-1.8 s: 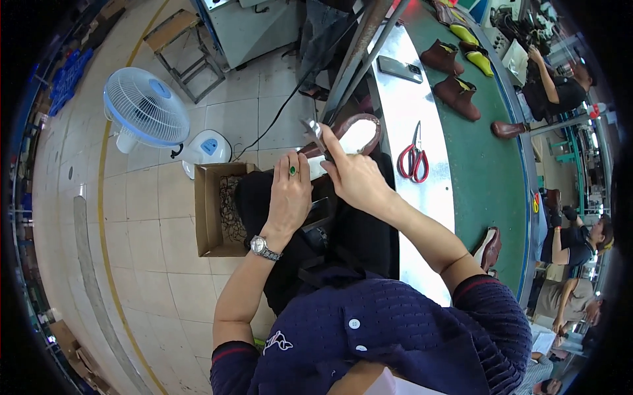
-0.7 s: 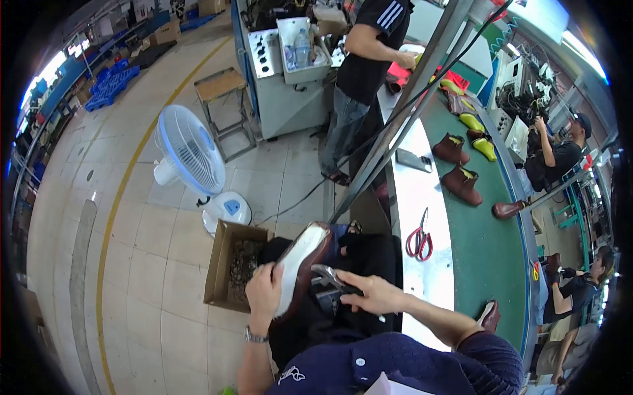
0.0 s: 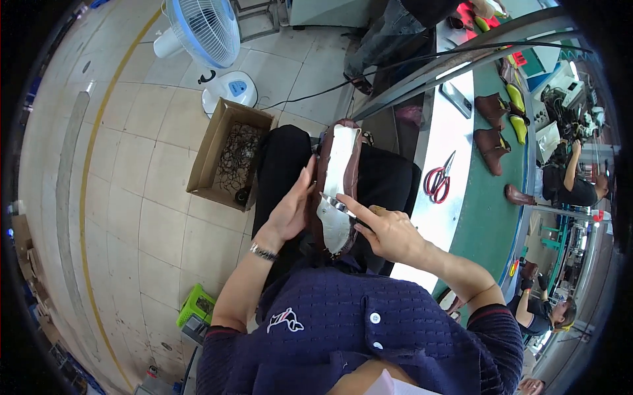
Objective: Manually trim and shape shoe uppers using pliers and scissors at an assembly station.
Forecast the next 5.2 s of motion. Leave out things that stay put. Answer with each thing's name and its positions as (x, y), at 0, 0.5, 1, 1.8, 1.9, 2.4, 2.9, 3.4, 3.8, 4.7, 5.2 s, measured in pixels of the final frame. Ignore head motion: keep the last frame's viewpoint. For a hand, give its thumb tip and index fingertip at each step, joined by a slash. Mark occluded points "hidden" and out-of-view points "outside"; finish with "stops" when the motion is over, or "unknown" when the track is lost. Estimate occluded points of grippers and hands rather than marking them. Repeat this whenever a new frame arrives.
brown leather ankle boot: (337, 186) (334, 189) (330, 186) (293, 185) (289, 187) (294, 176) (299, 158) (313, 175) (329, 193) (332, 190) (328, 184)
green-handled lasting pliers: (343, 208) (347, 137) (340, 141) (360, 166) (344, 169) (351, 170) (365, 232) (393, 172) (338, 189) (328, 209) (335, 227)
left hand: (314, 175)/(323, 162) (335, 165)/(325, 144) (332, 166)/(322, 143) (294, 163)/(300, 138) (288, 170)/(298, 140) (276, 178)/(286, 154) (270, 161)/(279, 162) (311, 197)/(313, 167) (317, 201)/(314, 170) (317, 216)/(310, 185) (315, 243)/(305, 191)
right hand: (362, 228)/(345, 194) (363, 166)/(342, 123) (361, 168)/(345, 130) (322, 176)/(306, 146) (312, 177)/(296, 146) (318, 176)/(314, 148) (314, 222)/(313, 199) (347, 196)/(326, 162) (348, 210)/(329, 171) (348, 224)/(322, 192) (349, 238)/(319, 209)

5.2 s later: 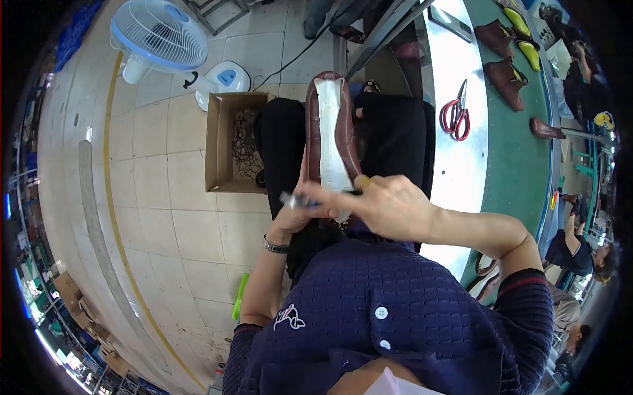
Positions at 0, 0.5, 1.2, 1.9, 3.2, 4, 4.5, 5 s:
brown leather ankle boot: (330, 146) (340, 152) (365, 184) (360, 180) (397, 189) (519, 173) (514, 164) (514, 164)
brown leather ankle boot: (505, 82) (505, 82) (505, 82) (505, 82) (505, 82) (505, 82) (505, 82) (504, 95)
green-handled lasting pliers: (309, 202) (427, 169) (396, 212) (396, 205) (464, 202) stops
left hand: (332, 213)/(311, 160) (353, 172)/(332, 131) (372, 170)/(359, 146) (363, 149)/(357, 148) (406, 92)/(441, 154) (362, 106)/(375, 116) (374, 105)/(382, 115) (343, 106)/(351, 110)
right hand: (360, 201)/(314, 179) (424, 165)/(409, 161) (389, 206)/(385, 224) (378, 202)/(398, 231) (400, 198)/(410, 148) (498, 168)/(504, 176) (501, 128)/(522, 133) (483, 74)/(486, 74)

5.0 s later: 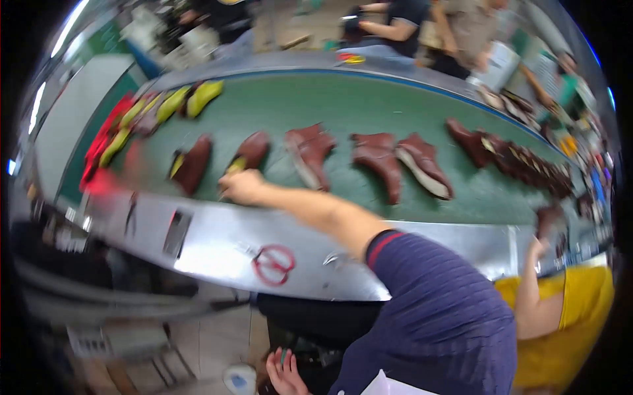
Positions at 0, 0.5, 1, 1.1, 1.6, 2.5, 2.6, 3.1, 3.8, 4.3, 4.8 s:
brown leather ankle boot: (249, 156) (256, 219) (301, 357) (304, 360) outside (307, 382) (303, 389) outside (304, 393) (302, 392) outside
green-handled lasting pliers: (334, 259) (334, 259) (334, 259) (339, 257) (359, 248) (279, 390) (277, 390) (277, 383) (272, 381) (230, 391) outside
short black string: hidden hidden hidden hidden outside (279, 385) (277, 387) (275, 394) (281, 392) (276, 389) (273, 393)
left hand: (269, 366)/(273, 356) (292, 370)/(283, 358) (346, 370)/(277, 355) (347, 371)/(280, 357) outside (283, 394)/(278, 382) outside/(262, 394) outside/(254, 394) outside/(261, 394) outside/(256, 392) outside
right hand: (227, 194)/(228, 187) (238, 181)/(252, 187) (258, 360)/(267, 358) (260, 361)/(267, 361) (365, 252)/(354, 232) (287, 388)/(263, 373) (285, 389)/(263, 373) (290, 382)/(261, 373) (296, 366)/(261, 372) (268, 385)/(234, 389) (267, 382)/(234, 389)

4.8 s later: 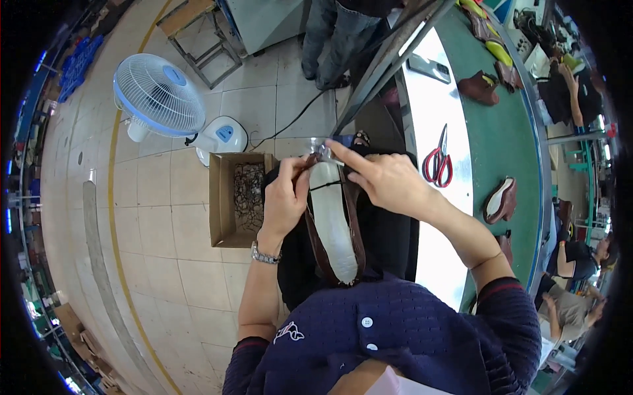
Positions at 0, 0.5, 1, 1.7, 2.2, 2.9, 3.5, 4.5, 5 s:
brown leather ankle boot: (333, 221) (339, 217) (350, 223) (334, 218) (344, 228) (364, 223) (320, 219) (366, 156) (374, 150)
green-handled lasting pliers: (332, 155) (427, 178) (453, 227) (453, 227) (453, 227) (453, 227) (453, 227) (449, 214) (435, 184)
red-handled scissors: (438, 160) (438, 160) (438, 160) (380, 241) (386, 244) (447, 173) (448, 166) stops
short black string: (325, 185) (323, 181) (325, 177) (321, 178) (298, 182) hidden hidden hidden hidden
left hand: (308, 174)/(303, 163) (306, 169)/(301, 149) (318, 180)/(322, 164) (310, 180)/(309, 181) (291, 182)/(285, 173) (228, 197)/(223, 187) (305, 225)/(279, 202) (359, 138)/(359, 120) (371, 118)/(352, 118)
right hand: (357, 178)/(338, 137) (416, 194)/(434, 166) (434, 186)/(448, 177) (391, 242)/(366, 256) (361, 235)/(357, 256) (419, 182)/(434, 173) (341, 264)/(332, 224) (433, 226)/(451, 215) (431, 199)/(430, 168)

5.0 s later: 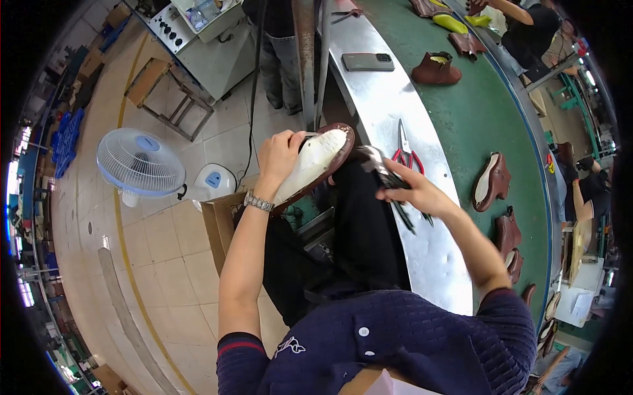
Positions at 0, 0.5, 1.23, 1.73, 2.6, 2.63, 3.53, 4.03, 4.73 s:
brown leather ankle boot: (312, 166) (315, 174) (304, 174) (309, 173) (307, 168) (307, 167) (300, 168) (303, 158) (297, 193)
green-handled lasting pliers: (388, 178) (343, 169) (323, 143) (340, 144) (314, 140) (315, 141) (293, 162) (279, 166) (305, 156)
left hand: (306, 135)/(293, 140) (324, 194)/(302, 153) (322, 188)/(308, 159) (321, 191)/(307, 160) (322, 183)/(306, 161) (322, 183)/(306, 161) (308, 188)/(287, 167) (289, 204)/(272, 172) (285, 210)/(268, 167)
right hand: (389, 194)/(384, 162) (346, 183)/(335, 153) (338, 161)/(319, 126) (351, 158)/(339, 133) (335, 165)/(318, 137) (333, 166)/(317, 137) (319, 176)/(296, 143) (301, 180)/(284, 146) (318, 170)/(306, 142)

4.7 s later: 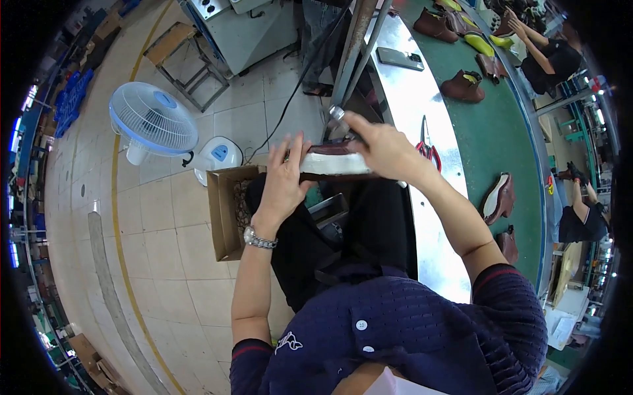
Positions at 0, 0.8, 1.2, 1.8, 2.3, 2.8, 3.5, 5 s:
brown leather ankle boot: (334, 161) (312, 208) (313, 209) (311, 213) (312, 212) (314, 210) (316, 210) (311, 207)
green-handled lasting pliers: (348, 126) (315, 220) (324, 226) (295, 168) (302, 186) (327, 231) (325, 241) (309, 235)
left hand: (310, 181)/(305, 133) (300, 230)/(291, 214) (292, 196)/(300, 182) (303, 197)/(292, 176) (313, 210)/(301, 179) (285, 222)/(303, 203) (309, 223)/(296, 199) (321, 250)/(303, 216)
right hand: (355, 143)/(347, 116) (345, 229)/(316, 207) (348, 237)/(316, 211) (322, 176)/(285, 154) (330, 199)/(303, 175) (366, 227)/(324, 219) (366, 225)/(319, 230) (343, 242)/(302, 221)

